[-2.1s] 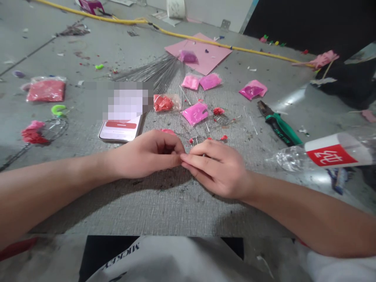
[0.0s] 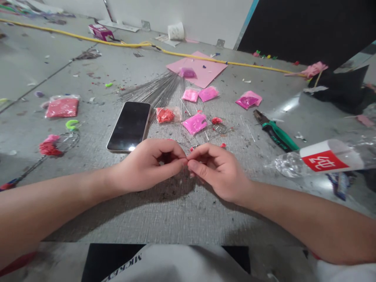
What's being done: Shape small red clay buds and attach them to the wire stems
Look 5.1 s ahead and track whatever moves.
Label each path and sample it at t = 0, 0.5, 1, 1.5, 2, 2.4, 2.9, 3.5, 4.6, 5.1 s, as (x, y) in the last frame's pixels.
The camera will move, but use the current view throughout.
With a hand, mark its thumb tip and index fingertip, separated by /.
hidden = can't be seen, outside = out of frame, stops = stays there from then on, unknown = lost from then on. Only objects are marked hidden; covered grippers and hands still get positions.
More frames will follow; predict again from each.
small red clay bud: hidden hidden hidden hidden hidden hidden (194, 160) (199, 156) stops
left hand: (186, 163)/(181, 170) (161, 120)/(161, 113) (178, 160)/(180, 157) (183, 178)/(189, 179) (184, 181)/(188, 181) (184, 178)/(191, 182) (189, 165)/(197, 165) (198, 161)/(206, 162) stops
right hand: (187, 167)/(190, 162) (189, 164)/(191, 166) (208, 149)/(200, 167) (208, 151)/(204, 172) (207, 150)/(204, 174) (208, 149)/(205, 172) (204, 161)/(197, 185) (204, 156)/(193, 186) stops

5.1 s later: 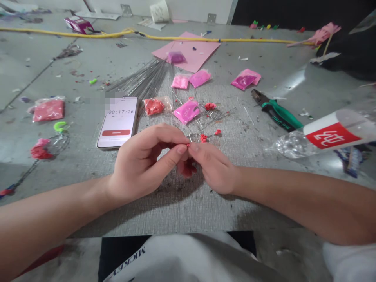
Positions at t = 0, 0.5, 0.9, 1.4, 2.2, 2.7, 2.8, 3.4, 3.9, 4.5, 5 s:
red clay lump: (162, 136) (162, 136) (162, 136) (162, 136) (162, 136) (162, 136) (162, 136) (165, 137) (167, 139) (168, 148) (166, 148)
small red clay bud: (189, 145) (188, 146) (187, 147) (186, 148) (185, 150) hidden hidden hidden (176, 165) stops
left hand: (184, 152)/(194, 149) (187, 154)/(192, 154) (184, 152)/(191, 153) (182, 153)/(188, 151) (183, 156)/(189, 154) (176, 173)/(188, 175) (174, 168)/(190, 171) (175, 160)/(184, 161) (170, 148)/(173, 139) (174, 153)/(179, 147) (173, 152)/(180, 140)
right hand: (189, 144)/(182, 178) (187, 145)/(184, 179) (186, 147)/(185, 178) (186, 149)/(183, 177) (186, 150)/(186, 178) (198, 133)/(190, 164) (199, 131)/(191, 163) (192, 134)/(192, 163) (184, 149)/(193, 163) (178, 154)/(186, 159) (178, 156)/(184, 159)

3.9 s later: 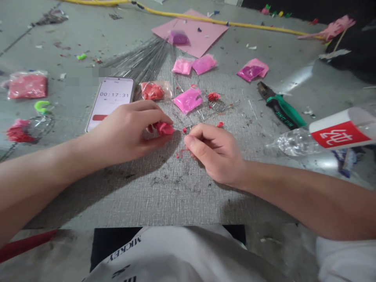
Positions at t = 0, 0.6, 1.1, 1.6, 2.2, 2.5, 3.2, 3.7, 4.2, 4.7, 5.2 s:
red clay lump: (164, 128) (166, 136) (163, 136) (165, 135) (168, 141) (165, 136) (164, 129) (156, 122) stops
left hand: (168, 138)/(172, 129) (173, 143)/(179, 137) (171, 142)/(180, 129) (171, 140)/(177, 133) (170, 146)/(179, 143) (171, 143)/(177, 137) (171, 137)/(171, 134) (171, 130)/(168, 128) (177, 146)/(170, 156) (176, 148)/(169, 158) (171, 149)/(168, 156)
right hand: (184, 139)/(192, 155) (177, 144)/(185, 151) (177, 146)/(183, 150) (180, 148)/(180, 142) (182, 150)/(184, 154) (189, 140)/(190, 154) (180, 147)/(182, 150) (179, 152)/(181, 156) (179, 155)/(168, 151) (177, 152)/(171, 150) (171, 160)/(178, 148)

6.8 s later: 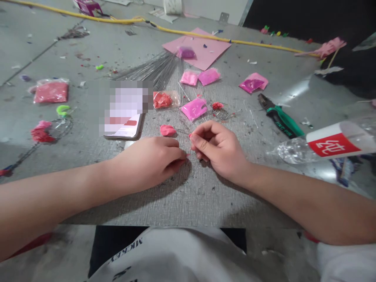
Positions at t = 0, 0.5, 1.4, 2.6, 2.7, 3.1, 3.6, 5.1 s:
small red clay bud: hidden (188, 154) (186, 142) (186, 140) (185, 139) (186, 136) (185, 138) (192, 151)
left hand: (180, 161)/(178, 165) (184, 155)/(186, 157) (185, 145)/(184, 148) (180, 143)/(186, 143) (181, 143)/(186, 143) (183, 143)/(188, 142) (183, 143)/(187, 145) (188, 154)/(195, 155)
right hand: (187, 138)/(195, 138) (193, 131)/(199, 135) (199, 183)/(194, 173) (199, 180)/(195, 169) (199, 180)/(195, 169) (198, 180)/(193, 164) (201, 183)/(195, 168) (195, 159)/(195, 166)

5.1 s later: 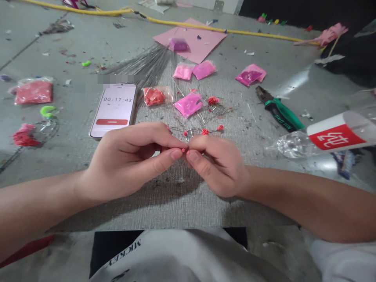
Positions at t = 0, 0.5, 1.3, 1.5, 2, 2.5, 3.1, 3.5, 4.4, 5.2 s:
small red clay bud: (184, 150) (186, 152) (187, 152) (186, 152) (187, 152) (186, 154) (186, 156) (186, 164) (185, 169) (184, 161)
left hand: (181, 154)/(188, 155) (180, 154)/(190, 156) (185, 157)/(189, 155) (184, 154)/(186, 157) (183, 156)/(188, 156) (184, 157)/(187, 157) (183, 161)/(188, 159) (187, 171)/(193, 168) (185, 177)/(196, 176) (183, 168)/(189, 167)
right hand: (187, 160)/(189, 167) (187, 158)/(189, 166) (189, 158)/(189, 168) (188, 158)/(188, 167) (188, 157)/(188, 167) (187, 161)/(189, 170) (188, 162)/(190, 171) (186, 171)/(187, 171) (185, 175)/(190, 176) (184, 170)/(190, 179)

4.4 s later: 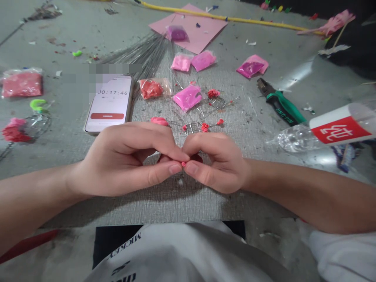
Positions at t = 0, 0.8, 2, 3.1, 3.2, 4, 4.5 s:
red clay lump: (159, 121) (159, 121) hidden (165, 138) (165, 140) (162, 134) (161, 128)
small red clay bud: (183, 164) (182, 155) (174, 156) stops
left hand: (183, 172)/(194, 171) (181, 162)/(186, 161) (165, 135)/(171, 132) (172, 145)/(179, 140) (173, 144)/(181, 141) (167, 142)/(168, 137) (163, 130)/(167, 129)
right hand: (183, 170)/(188, 171) (182, 165)/(189, 174) (189, 135)/(190, 149) (181, 147)/(182, 144) (182, 147)/(183, 145) (182, 146)/(179, 145) (178, 145)/(178, 146)

